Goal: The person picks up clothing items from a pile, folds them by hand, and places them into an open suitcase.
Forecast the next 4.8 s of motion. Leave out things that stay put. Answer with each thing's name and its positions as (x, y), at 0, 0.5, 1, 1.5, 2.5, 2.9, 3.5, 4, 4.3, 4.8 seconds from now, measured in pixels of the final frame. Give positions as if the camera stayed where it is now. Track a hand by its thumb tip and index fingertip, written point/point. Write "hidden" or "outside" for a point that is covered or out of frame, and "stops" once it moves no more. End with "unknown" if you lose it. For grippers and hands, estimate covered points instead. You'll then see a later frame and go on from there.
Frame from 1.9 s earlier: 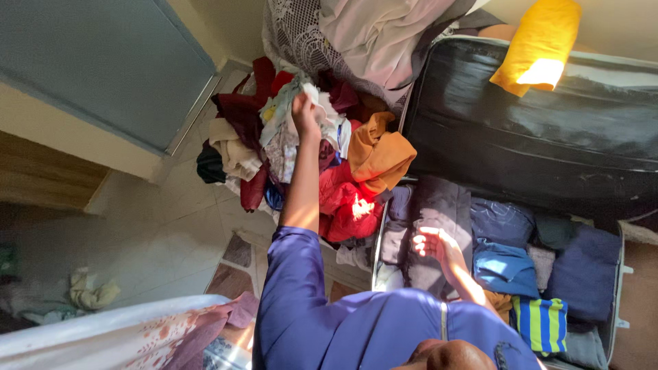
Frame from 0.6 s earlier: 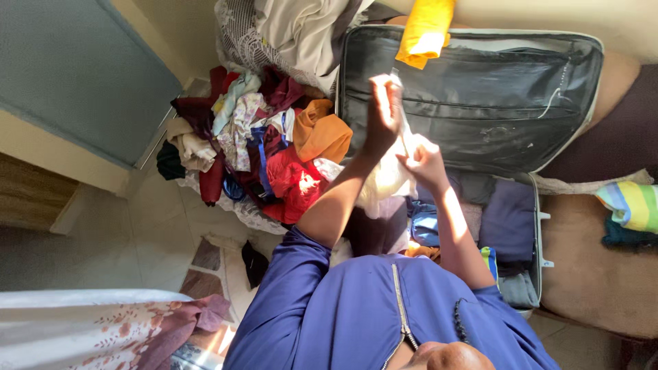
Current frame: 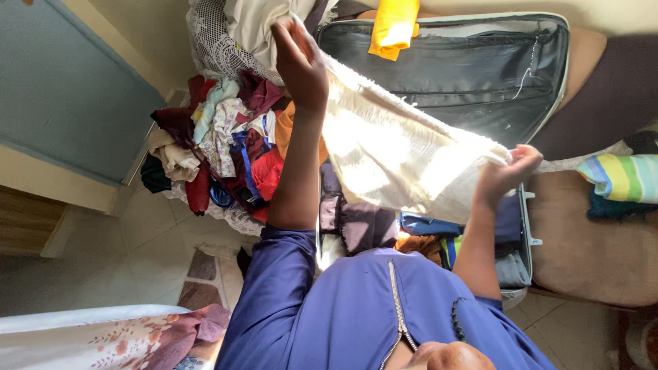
small white garment: (396, 152) (417, 194) (413, 207) (411, 191) (415, 189) (411, 179) (404, 195) (402, 192) (398, 193) (387, 168)
left hand: (301, 30)/(294, 26) (420, 136)/(425, 132) (432, 163)/(430, 156) (423, 143)/(424, 147) (327, 142)/(328, 130) (349, 138)/(347, 134) (412, 150)/(416, 148) (410, 148)/(412, 147) (407, 146)/(409, 144) (353, 117)/(358, 115)
right hand: (501, 149)/(512, 149) (463, 159)/(457, 153) (439, 160)/(446, 144) (424, 175)/(438, 158) (516, 159)/(499, 153) (504, 151)/(494, 144) (416, 147)/(417, 146) (411, 156)/(411, 141) (409, 161)/(419, 142) (434, 168)/(438, 162)

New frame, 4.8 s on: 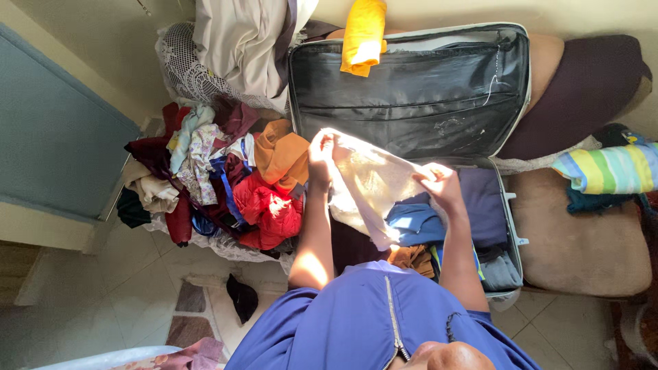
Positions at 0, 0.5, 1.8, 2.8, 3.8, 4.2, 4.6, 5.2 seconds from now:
small white garment: (370, 185) (390, 190) (378, 194) (384, 165) (368, 160) (371, 156) (385, 155) (373, 160)
left hand: (331, 138)/(336, 136) (323, 146)/(331, 145) (365, 156)/(372, 151) (374, 146)/(346, 124) (368, 165)/(367, 152) (388, 177)/(378, 145) (390, 182)/(363, 159) (367, 172)/(370, 165)
right hand: (415, 180)/(418, 174) (448, 167)/(445, 159) (386, 170)/(385, 161) (416, 145)/(399, 132) (381, 157)/(391, 140) (385, 169)/(383, 165) (407, 161)/(403, 145) (386, 170)/(397, 150)

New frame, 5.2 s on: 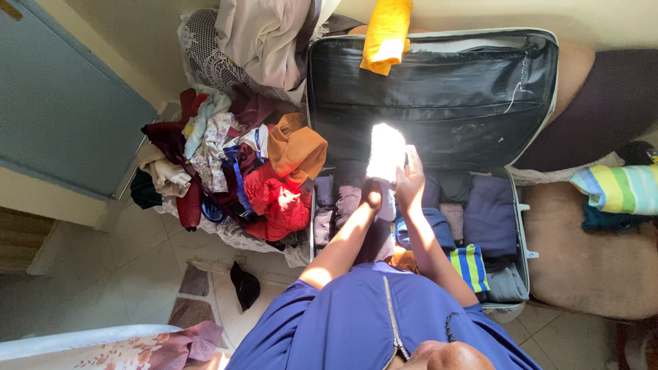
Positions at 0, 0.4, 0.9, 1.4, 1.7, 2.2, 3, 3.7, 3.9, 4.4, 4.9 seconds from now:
small white garment: (387, 156) (384, 152) (404, 152) (406, 151) (401, 151) (397, 155) (402, 159) (385, 167) (362, 179) (315, 197) (328, 191)
left hand: (379, 168)/(382, 161) (395, 168)/(384, 144) (398, 180)/(395, 148) (404, 176)/(403, 162) (392, 172)/(399, 165) (403, 170)/(391, 146) (386, 161)/(398, 158) (381, 176)/(378, 168) (358, 182)/(355, 176) (313, 196)/(312, 195) (323, 180)/(317, 178)
right hand: (399, 167)/(412, 148) (369, 174)/(398, 145) (424, 156)/(424, 143) (431, 163)/(423, 154) (408, 167)/(418, 150) (385, 178)/(414, 151) (424, 163)/(417, 153) (400, 177)/(396, 169) (387, 187)/(384, 180) (381, 201)/(382, 194) (379, 228)/(379, 225)

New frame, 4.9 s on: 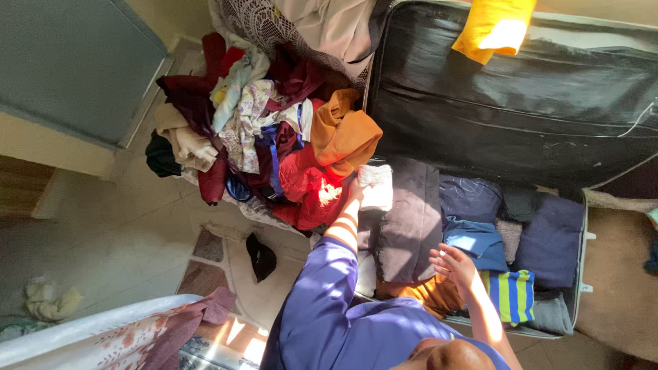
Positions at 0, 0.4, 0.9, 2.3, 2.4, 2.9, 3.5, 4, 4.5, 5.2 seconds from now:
maroon printed T-shirt: (285, 139) (285, 139) (285, 139) (282, 137) (285, 136) (285, 123) (333, 141) (477, 195) (553, 244) (651, 242)
left hand: (376, 176)/(367, 171) (390, 185)/(387, 166) (388, 193)/(390, 169) (277, 135)/(276, 138) (280, 126)/(279, 130) (266, 90)/(270, 97) (293, 73)/(308, 68) (499, 78)/(499, 86) (573, 243)/(555, 219) (615, 132)/(623, 126)
right hand: (442, 252)/(439, 243) (444, 244)/(440, 237) (441, 248)/(437, 242) (406, 224)/(402, 219) (405, 225)/(402, 219) (402, 219)/(397, 213) (401, 195)/(410, 169) (537, 156)/(539, 147) (628, 189)/(630, 189) outside

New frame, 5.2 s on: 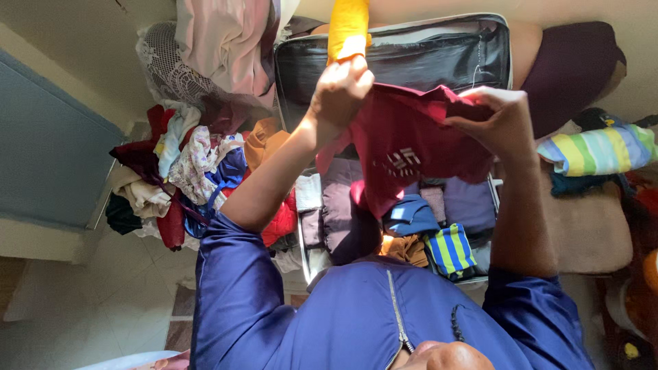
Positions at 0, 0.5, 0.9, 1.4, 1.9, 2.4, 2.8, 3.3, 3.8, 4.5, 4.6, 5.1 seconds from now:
maroon printed T-shirt: (411, 139) (432, 138) (432, 139) (410, 167) (385, 176) (386, 183) (389, 185) (373, 171) (378, 181) (393, 180) (396, 179) (397, 169)
left hand: (367, 83)/(366, 78) (349, 94)/(365, 86) (358, 59)/(370, 56) (368, 119)/(360, 130) (348, 122)/(354, 125) (343, 143)/(352, 144) (370, 155)/(375, 154) (364, 153)/(373, 153) (363, 150)/(368, 150) (377, 163)/(382, 160) (374, 163)/(379, 158) (390, 160)/(403, 150)
right hand: (449, 119)/(460, 99) (494, 96)/(507, 94) (512, 93)/(518, 91) (469, 126)/(469, 126) (421, 131)/(418, 132) (424, 146)/(419, 146) (413, 148)/(408, 156) (370, 165)/(369, 150) (374, 166)/(376, 149) (402, 134)/(406, 125) (406, 130)/(410, 120) (427, 108)/(432, 104)

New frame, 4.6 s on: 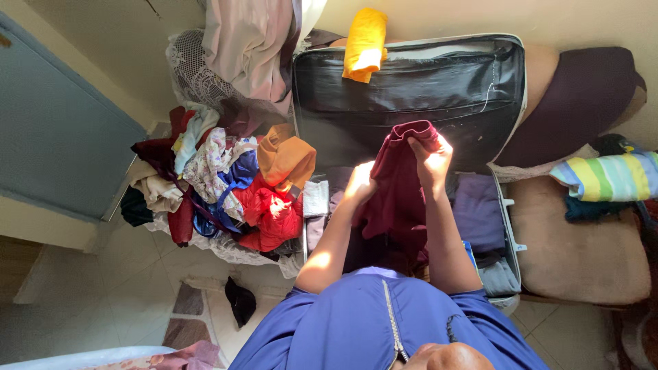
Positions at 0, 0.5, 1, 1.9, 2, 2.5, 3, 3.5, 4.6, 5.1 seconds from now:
maroon printed T-shirt: (399, 187) (399, 177) (403, 174) (397, 163) (399, 157) (434, 110) (408, 156) (389, 167) (384, 164) (398, 174)
left hand: (378, 171)/(383, 166) (392, 168)/(406, 158) (399, 145)/(391, 129) (386, 132)/(395, 131) (391, 123)/(395, 120) (403, 137)/(379, 111) (394, 165)/(378, 147) (372, 177)/(375, 163) (381, 170)/(376, 141) (387, 167)/(383, 155)
right hand: (409, 139)/(413, 129) (431, 118)/(436, 115) (415, 117)/(418, 116) (398, 151)/(399, 128) (400, 138)/(403, 117) (448, 82)/(453, 69) (420, 146)/(414, 144) (391, 162)/(394, 155) (373, 183)/(402, 144) (418, 166)/(414, 163)

